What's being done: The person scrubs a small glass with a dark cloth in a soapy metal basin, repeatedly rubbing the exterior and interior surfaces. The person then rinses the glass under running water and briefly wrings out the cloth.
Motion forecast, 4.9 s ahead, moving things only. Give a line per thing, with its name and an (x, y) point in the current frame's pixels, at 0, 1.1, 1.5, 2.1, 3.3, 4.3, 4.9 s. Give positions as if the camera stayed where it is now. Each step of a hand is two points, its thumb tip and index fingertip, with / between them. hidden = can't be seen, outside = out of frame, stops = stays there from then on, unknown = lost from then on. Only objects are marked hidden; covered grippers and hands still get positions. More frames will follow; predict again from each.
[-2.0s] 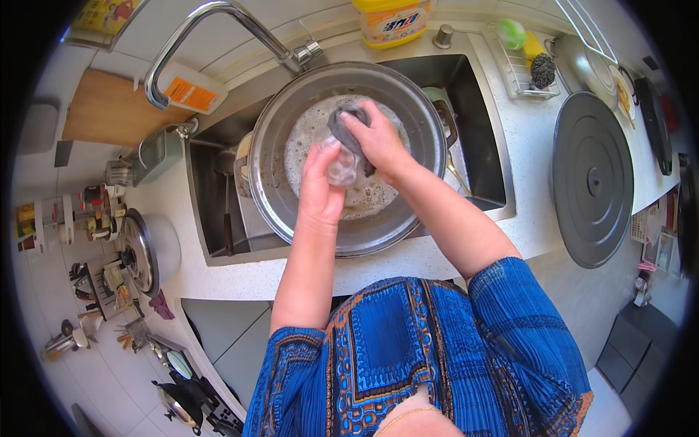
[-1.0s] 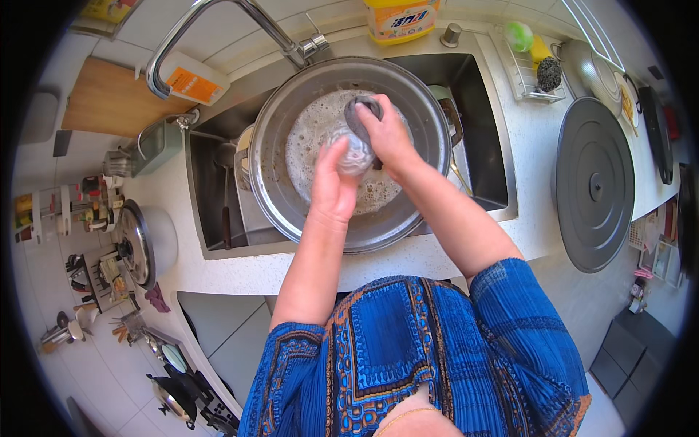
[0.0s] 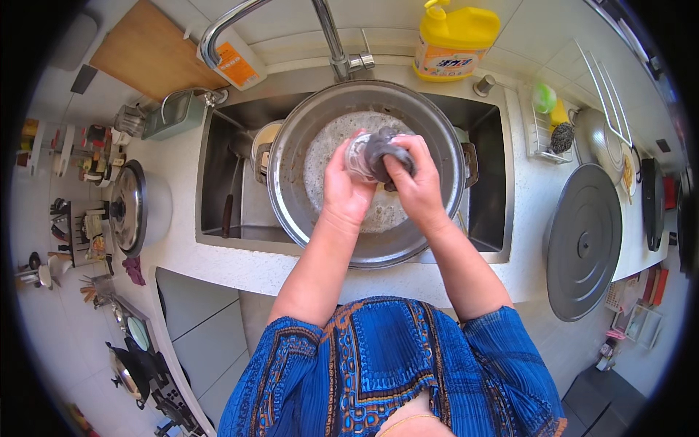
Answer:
small clear glass: (362, 157) (366, 172) (367, 170) (371, 182) (340, 186) (337, 194) (350, 186)
dark gray dishcloth: (388, 156) (395, 145) (398, 158) (373, 159) (389, 164) (361, 156) (371, 174)
left hand: (343, 141)/(362, 129) (346, 155)/(368, 150) (350, 148)/(375, 146) (352, 158)/(368, 156) (312, 166)/(343, 166) (318, 169)/(347, 171) (325, 154)/(360, 152)
right hand: (384, 159)/(393, 147) (405, 122)/(394, 115) (392, 146)/(396, 142) (366, 159)/(377, 152) (407, 138)/(393, 135) (379, 141)/(363, 126) (364, 178)/(373, 157)

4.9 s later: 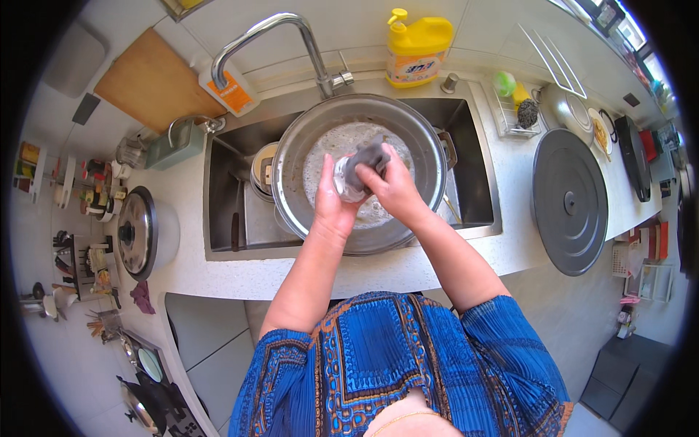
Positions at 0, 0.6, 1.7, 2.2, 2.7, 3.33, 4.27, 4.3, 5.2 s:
small clear glass: (348, 180) (368, 175) (357, 173) (362, 173) (359, 176) (316, 172) (349, 173) (351, 172) (337, 167)
dark gray dishcloth: (366, 165) (397, 153) (377, 169) (387, 158) (388, 160) (414, 156) (430, 153) (431, 153) (410, 158)
left hand: (324, 155)/(353, 151) (349, 152)/(379, 154) (341, 152)/(365, 151) (343, 153)/(367, 151) (337, 154)/(361, 154) (290, 160)/(315, 159) (329, 153)/(348, 159) (331, 152)/(350, 158) (318, 150)/(342, 146)
right hand: (360, 168)/(365, 152) (390, 153)/(386, 144) (374, 181)/(373, 152) (382, 163)/(385, 145) (383, 162)/(387, 148) (420, 140)/(418, 135) (435, 139)/(431, 134) (436, 138)/(431, 134) (410, 150)/(411, 140)

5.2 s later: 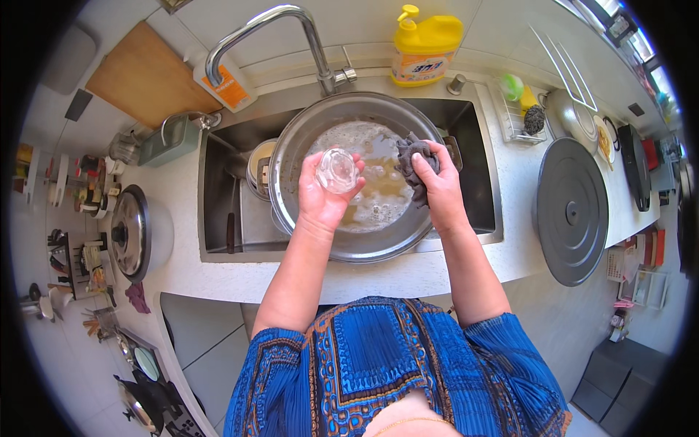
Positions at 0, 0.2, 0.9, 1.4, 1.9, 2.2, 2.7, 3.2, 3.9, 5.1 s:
small clear glass: (336, 170) (338, 171) (355, 175) (358, 177) (380, 184) (354, 165) (365, 169) (360, 171) (360, 178) (358, 182)
dark gray dishcloth: (414, 165) (393, 168) (388, 168) (387, 167) (387, 152) (404, 162) (401, 163) (394, 163) (391, 166) (376, 170)
left hand: (317, 153)/(342, 149) (319, 154)/(343, 149) (336, 154)/(358, 153) (339, 154)/(358, 154) (365, 160)/(379, 163) (335, 144)/(358, 143) (348, 147)/(369, 148) (342, 151)/(362, 150) (338, 155)/(362, 152) (339, 160)/(360, 156)
right hand: (415, 156)/(415, 145) (391, 160)/(393, 147) (384, 161)/(387, 154) (381, 167)/(384, 151) (382, 153)/(389, 145) (413, 142)/(408, 140) (414, 144)/(404, 140) (410, 143)/(398, 141) (386, 165)/(389, 150) (371, 171)/(371, 149)

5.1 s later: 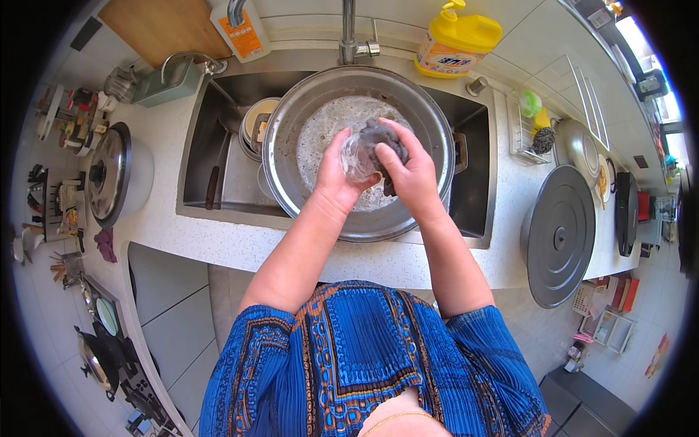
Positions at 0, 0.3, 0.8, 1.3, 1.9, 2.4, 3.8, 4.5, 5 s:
right hand: (378, 149)/(383, 125) (372, 153)/(375, 136) (384, 143)/(392, 131) (379, 146)/(385, 132) (389, 135)/(395, 128) (384, 150)/(393, 137) (376, 150)/(385, 139) (379, 156)/(393, 131) (374, 158)/(385, 137)

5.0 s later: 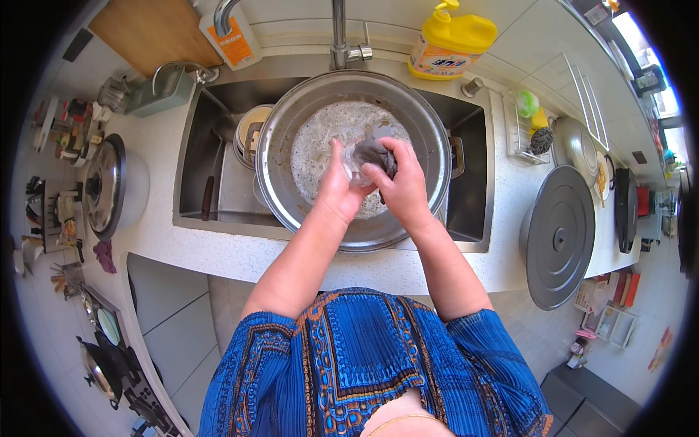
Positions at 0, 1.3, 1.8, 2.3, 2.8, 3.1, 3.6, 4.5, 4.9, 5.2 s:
dark gray dishcloth: (376, 158) (392, 155) (376, 159) (379, 153) (377, 159) (386, 163) (374, 164) (392, 167) (383, 166) (379, 165)
left hand: (332, 140)/(366, 140) (334, 142)/(358, 146) (346, 142)/(365, 147) (339, 140)/(363, 141) (341, 141)/(364, 144) (343, 143)/(366, 144) (352, 141)/(368, 146) (336, 145)/(360, 147) stops
right hand: (369, 166)/(380, 144) (399, 144)/(399, 135) (368, 167)/(380, 137) (374, 158)/(384, 129) (373, 168)/(379, 139) (379, 166)/(385, 144) (371, 167)/(372, 152) (386, 164)/(391, 150) (377, 162)/(382, 148) (375, 162)/(378, 147)

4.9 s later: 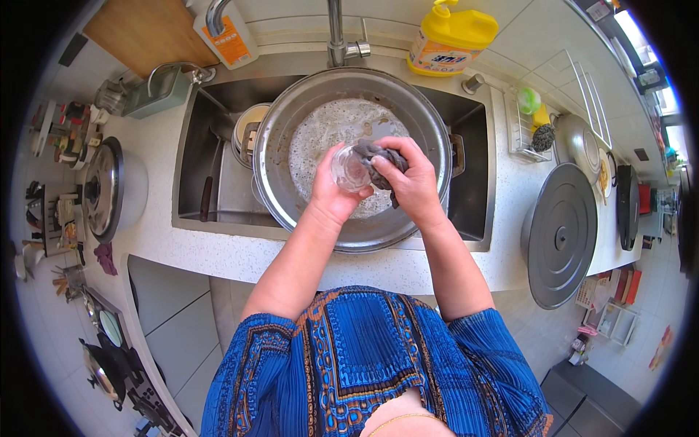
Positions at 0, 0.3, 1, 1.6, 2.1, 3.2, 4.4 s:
dark gray dishcloth: (381, 165) (378, 164) (356, 165) (383, 154) (373, 160) (373, 159) (395, 148)
right hand: (375, 161)/(380, 148) (373, 162)/(375, 146) (353, 166)/(356, 153) (378, 152)/(385, 140) (371, 159)/(374, 142) (369, 159)/(375, 144) (391, 145)/(394, 136)

